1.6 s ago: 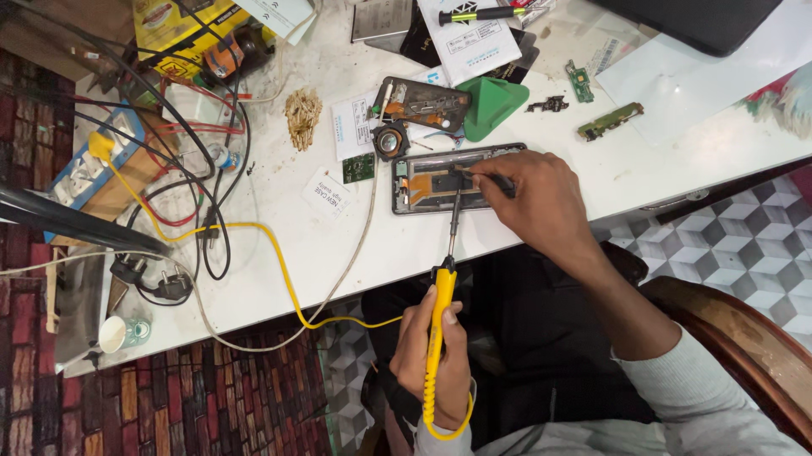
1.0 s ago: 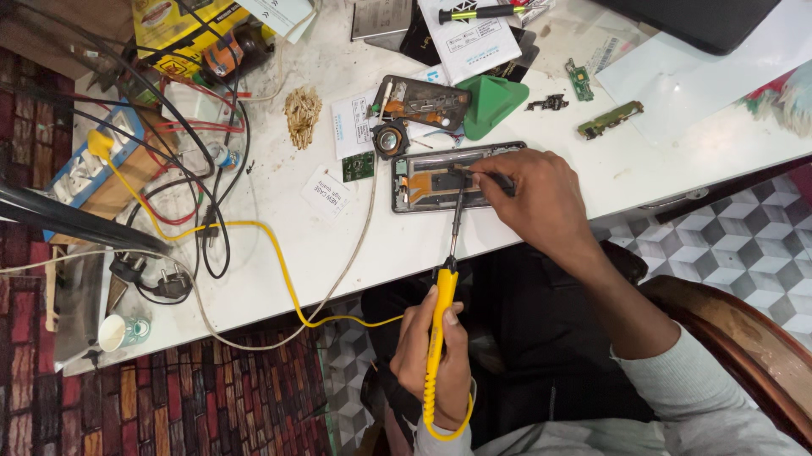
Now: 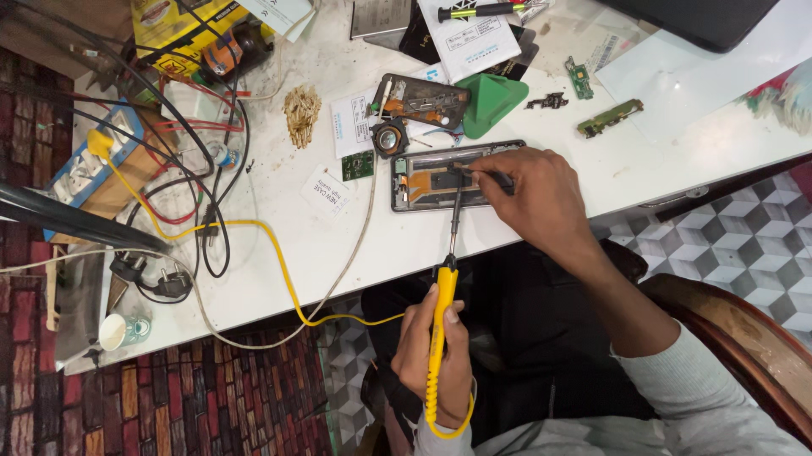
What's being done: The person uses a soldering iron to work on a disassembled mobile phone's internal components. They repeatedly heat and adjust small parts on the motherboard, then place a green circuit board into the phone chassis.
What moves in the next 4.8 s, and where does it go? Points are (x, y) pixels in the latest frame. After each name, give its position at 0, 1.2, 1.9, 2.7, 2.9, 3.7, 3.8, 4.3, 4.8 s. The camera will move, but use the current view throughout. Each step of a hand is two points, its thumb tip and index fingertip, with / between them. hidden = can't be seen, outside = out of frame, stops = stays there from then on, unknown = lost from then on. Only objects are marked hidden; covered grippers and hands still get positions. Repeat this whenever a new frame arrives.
yellow soldering iron: (447, 280) (443, 278) (271, 231) (259, 194) (245, 190) (267, 185) (269, 176) (259, 179) (266, 188)
left hand: (446, 306)/(432, 282) (442, 303)/(426, 279) (280, 259)/(257, 238) (266, 219)/(239, 198) (252, 211)/(231, 186) (274, 194)/(259, 172) (278, 189)/(263, 166) (264, 188)/(248, 170) (270, 195)/(257, 179)

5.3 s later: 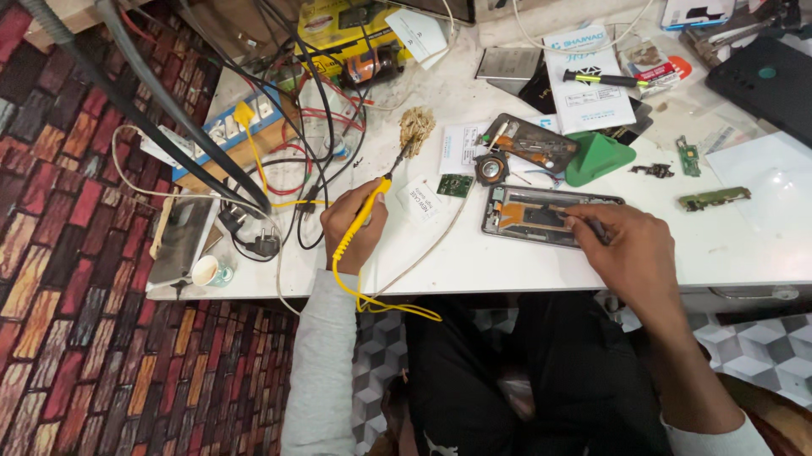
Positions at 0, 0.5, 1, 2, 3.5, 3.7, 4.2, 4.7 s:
yellow soldering iron: (379, 191) (380, 190) (379, 187) (514, 298) (514, 296) (516, 297) (530, 299) (539, 300)
left hand: (379, 196)/(375, 181) (379, 197)/(375, 179) (379, 195)/(374, 178) (507, 313)/(503, 287) (510, 309)/(504, 288) (513, 310)/(505, 288) (532, 316)/(522, 293) (551, 318)/(541, 296)

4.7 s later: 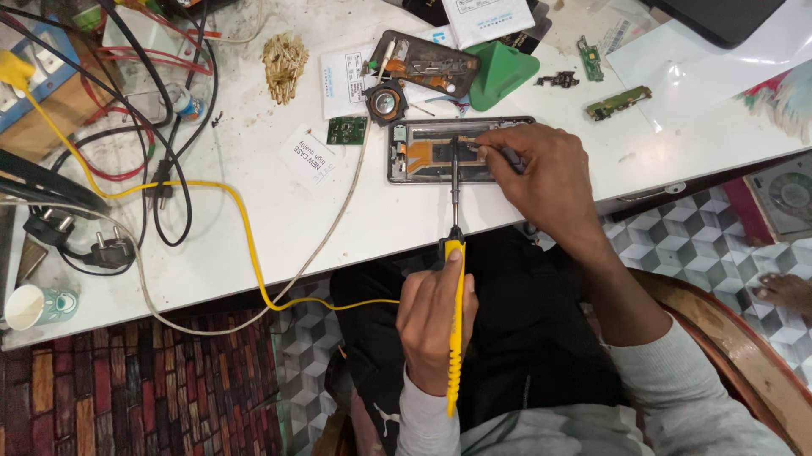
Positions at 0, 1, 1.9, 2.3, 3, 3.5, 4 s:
yellow soldering iron: (454, 253) (450, 255) (448, 253) (451, 254) (452, 254) (435, 252) (401, 259)
left hand: (470, 269)/(455, 249) (463, 272)/(446, 251) (456, 270)/(441, 250) (462, 270)/(448, 251) (463, 274)/(454, 251) (436, 271)/(422, 243) (397, 277)/(387, 252)

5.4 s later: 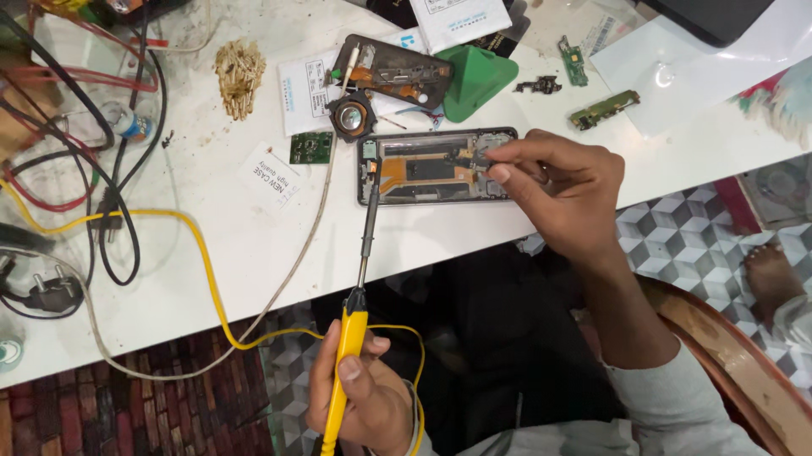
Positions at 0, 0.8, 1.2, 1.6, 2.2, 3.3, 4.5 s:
yellow soldering iron: (354, 327) (352, 328) (351, 328) (351, 330) (368, 319) (404, 297) (412, 296)
dark metal tweezers: (527, 167) (521, 176) (520, 178) (510, 175) (492, 178) (482, 179) (479, 179)
small dark circuit board: (467, 162) (465, 172) (454, 180) (445, 167) (435, 168) stops
left hand: (347, 357)/(335, 322) (345, 359)/(339, 327) (345, 361)/(337, 327) (343, 361)/(337, 329) (362, 347)/(348, 317) (406, 321)/(390, 291) (420, 322)/(402, 294)
right hand: (498, 169)/(496, 151) (499, 174)/(499, 158) (496, 177)/(497, 162) (482, 176)/(481, 157) (468, 172)/(459, 157) (458, 179)/(451, 158) (456, 179)/(449, 159)

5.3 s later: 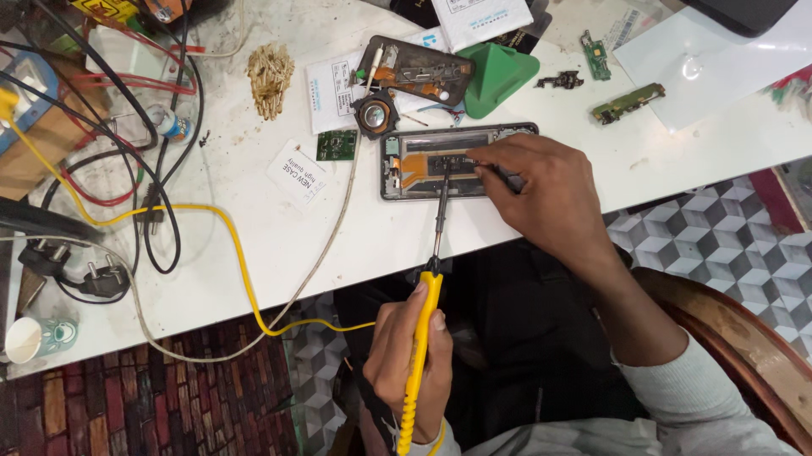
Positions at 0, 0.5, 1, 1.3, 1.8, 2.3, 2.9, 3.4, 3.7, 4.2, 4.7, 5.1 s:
yellow soldering iron: (431, 286) (434, 291) (408, 284) (410, 280) (397, 280) (394, 282) (414, 270) (425, 267) (435, 265) (441, 245) (442, 214) (439, 227)
dark metal tweezers: (501, 174) (504, 177) (508, 176) (504, 182) (504, 192) (504, 193) stops
small dark circuit board: (453, 163) (453, 163) (453, 163) (456, 173) (455, 185) (457, 182) (461, 179) stops
left hand: (433, 306)/(419, 284) (434, 315)/(421, 289) (415, 309)/(393, 280) (408, 305)/(399, 273) (391, 301)/(382, 274) (388, 308)/(381, 277) (408, 295)/(407, 255) (419, 294)/(420, 253) (431, 295)/(430, 256) (441, 276)/(439, 230) (444, 239)/(440, 195) (447, 247)/(435, 209)
right hand: (481, 171)/(472, 151) (483, 174)/(475, 156) (486, 175)/(482, 155) (485, 179)/(479, 161) (482, 196)/(475, 172) stops

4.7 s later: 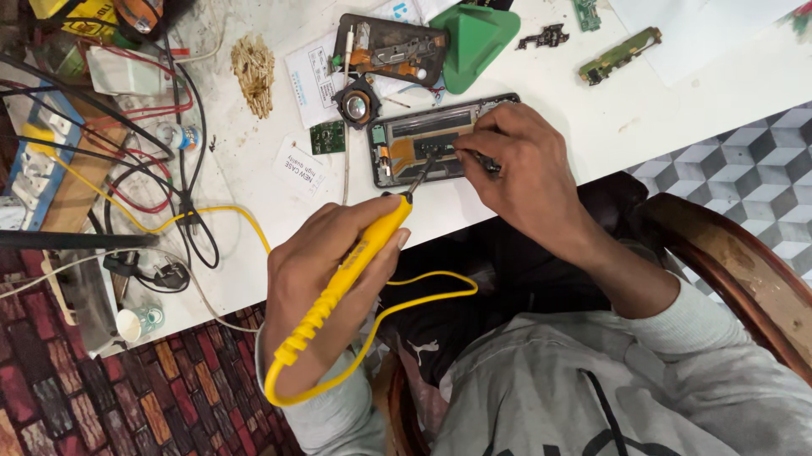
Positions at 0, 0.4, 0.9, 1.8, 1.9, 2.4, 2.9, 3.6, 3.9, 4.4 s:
yellow soldering iron: (393, 215) (397, 222) (403, 238) (400, 240) (401, 240) (403, 242) (403, 244) (240, 188) (241, 160) (243, 153)
left hand: (399, 238)/(388, 198) (408, 240)/(390, 206) (410, 256)/(397, 227) (407, 259)/(396, 232) (408, 260)/(396, 232) (411, 259)/(401, 231) (408, 260)/(399, 234) (245, 201)/(230, 178) (245, 167)/(232, 148) (247, 161)/(236, 142)

